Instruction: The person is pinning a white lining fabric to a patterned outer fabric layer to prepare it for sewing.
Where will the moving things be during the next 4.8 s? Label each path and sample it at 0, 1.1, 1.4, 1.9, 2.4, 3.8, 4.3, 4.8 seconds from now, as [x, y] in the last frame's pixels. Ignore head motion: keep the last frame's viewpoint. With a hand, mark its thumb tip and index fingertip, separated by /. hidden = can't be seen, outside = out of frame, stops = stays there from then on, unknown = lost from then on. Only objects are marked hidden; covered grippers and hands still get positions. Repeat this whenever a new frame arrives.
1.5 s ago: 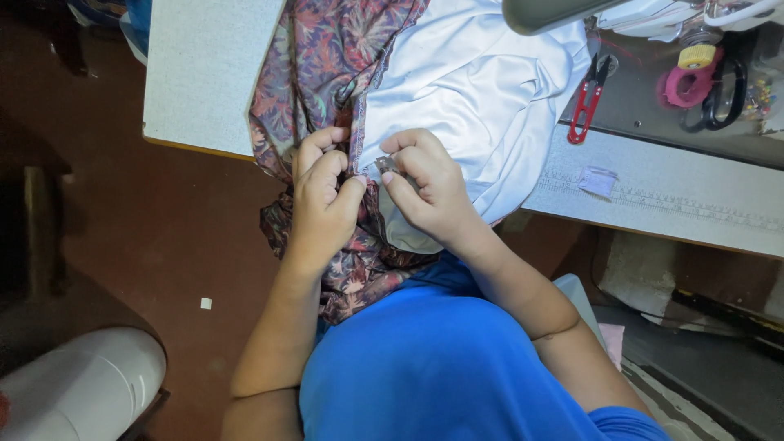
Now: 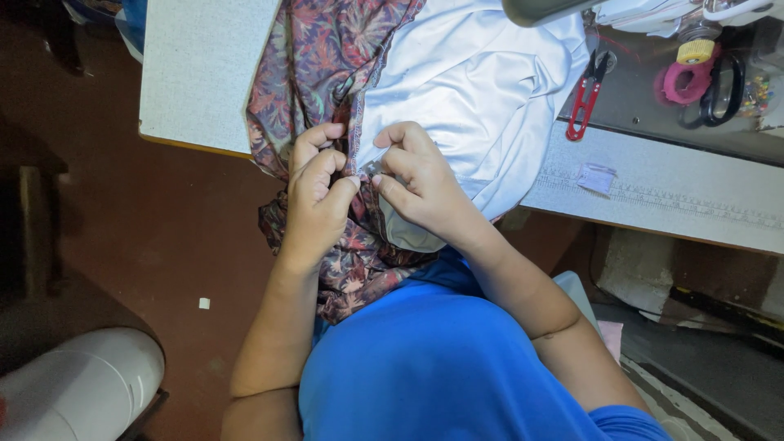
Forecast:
metal razor blade: [379, 169] [425, 165] [490, 162] [574, 157] stops
left hand: [351, 180]/[344, 182] [339, 181]/[333, 162] [188, 218]/[149, 198] [266, 264]/[253, 264] [316, 275]/[285, 249] [310, 275]/[288, 253] [312, 273]/[288, 248] [315, 271]/[294, 248]
right hand: [376, 172]/[393, 179] [425, 180]/[435, 183] [596, 161]/[594, 157] [529, 290]/[507, 267] [440, 235]/[435, 216] unknown

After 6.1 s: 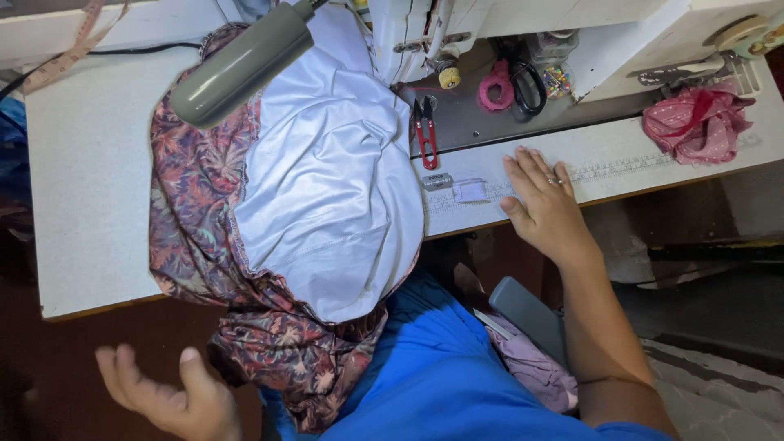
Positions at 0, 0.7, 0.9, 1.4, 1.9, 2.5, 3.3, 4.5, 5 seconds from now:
floral garment with white lining: [294, 214] [283, 194] [280, 201] [285, 212] [286, 222] [279, 227] [280, 233] [287, 235] [288, 235]
metal razor blade: [437, 181] [437, 181] [437, 181] [452, 183] [466, 185] [306, 257] [293, 262] [274, 285] [273, 284]
red thread snips: [425, 134] [458, 116] stops
left hand: [195, 350]/[133, 346] [293, 208]/[254, 163] [223, 206]/[197, 181] [266, 245]/[233, 259] [268, 302]/[263, 315] [242, 287]/[244, 297] [248, 296]/[245, 302] [256, 298]/[256, 298] [255, 299]/[256, 298]
right hand: [502, 199]/[508, 159] [459, 149]/[460, 117] [435, 215]/[438, 174] [445, 234]/[448, 224] [466, 177]/[470, 176] [306, 270]/[300, 250] [274, 277]/[280, 280] [261, 293]/[277, 292] [263, 291]/[278, 291]

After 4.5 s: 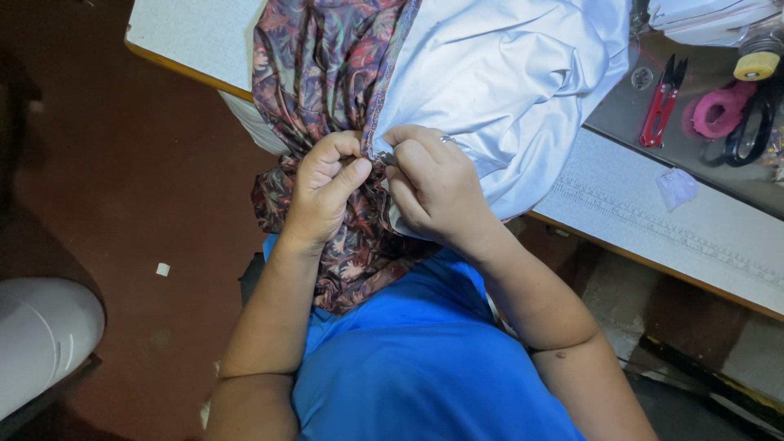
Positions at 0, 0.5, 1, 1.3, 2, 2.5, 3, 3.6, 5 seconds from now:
metal razor blade: [387, 159] [385, 158] [389, 155] [386, 158] [427, 151] [405, 160] [385, 161] [381, 161] [392, 160]
left hand: [366, 161]/[364, 160] [366, 161]/[364, 161] [364, 162]/[361, 157] [367, 161]/[365, 157] [372, 157]/[364, 164] [367, 158]/[362, 166] [360, 165]/[354, 167] [360, 171]/[350, 168] [357, 161]/[348, 157]
right hand: [385, 160]/[398, 170] [387, 160]/[397, 169] [384, 161]/[397, 167] [386, 161]/[396, 167] [419, 156]/[418, 163] [398, 169]/[405, 168] [384, 168]/[397, 176] [382, 170]/[396, 177] [391, 168]/[411, 180]

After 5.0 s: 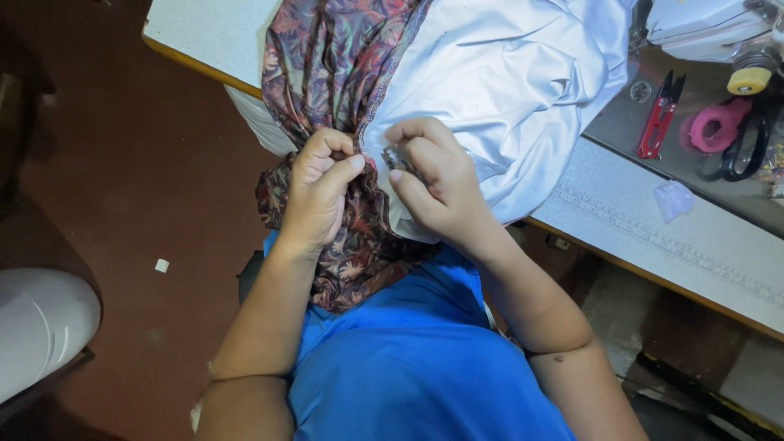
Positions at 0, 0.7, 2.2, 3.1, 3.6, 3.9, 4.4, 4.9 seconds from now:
metal razor blade: [394, 159] [404, 152] [381, 159] [379, 159] [407, 147] [391, 159] [379, 163] [375, 163]
left hand: [360, 160]/[352, 156] [367, 161]/[358, 173] [369, 172]/[355, 176] [361, 173]/[349, 175] [355, 159]/[349, 163] [364, 165]/[358, 168] [361, 176]/[350, 175] [360, 176]/[350, 173]
right hand: [393, 167]/[412, 179] [399, 161]/[416, 171] [383, 168]/[397, 175] [381, 170]/[398, 176] [401, 161]/[422, 171] [386, 166]/[406, 177] [383, 168]/[398, 173] [378, 169]/[393, 173]

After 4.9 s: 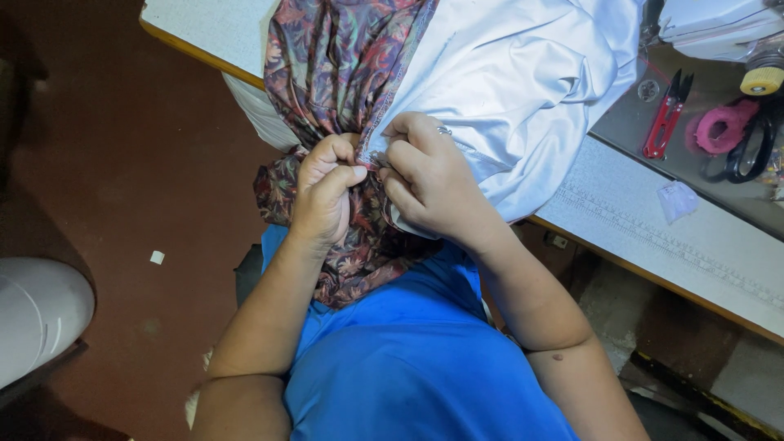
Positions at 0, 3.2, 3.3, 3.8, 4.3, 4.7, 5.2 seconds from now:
floral garment with white lining: [423, 114] [458, 89] [458, 89] [415, 90] [412, 95] stops
metal razor blade: [380, 159] [423, 134] [421, 139] [405, 129] [391, 149] [372, 145] [367, 147]
left hand: [364, 171]/[353, 169] outside outside/[470, 429] [362, 155]/[346, 153] [361, 155]/[354, 160] [352, 156]/[341, 152] [352, 159]/[342, 155]
right hand: [382, 165]/[397, 170] [419, 147]/[415, 146] [417, 153]/[410, 147] [394, 146]/[402, 154] [384, 160]/[402, 169] [370, 152]/[391, 161] [367, 153]/[382, 159]

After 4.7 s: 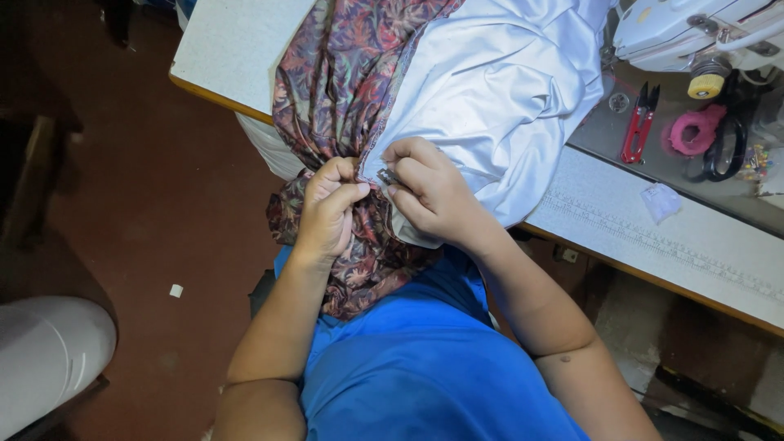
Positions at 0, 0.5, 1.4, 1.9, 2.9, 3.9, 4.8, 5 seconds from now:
left hand: [370, 187]/[360, 184] [369, 190]/[361, 186] [366, 192]/[358, 188] [362, 193]/[355, 189] [367, 175]/[362, 178] [363, 190]/[358, 185] [355, 191]/[354, 177] [352, 190]/[353, 177]

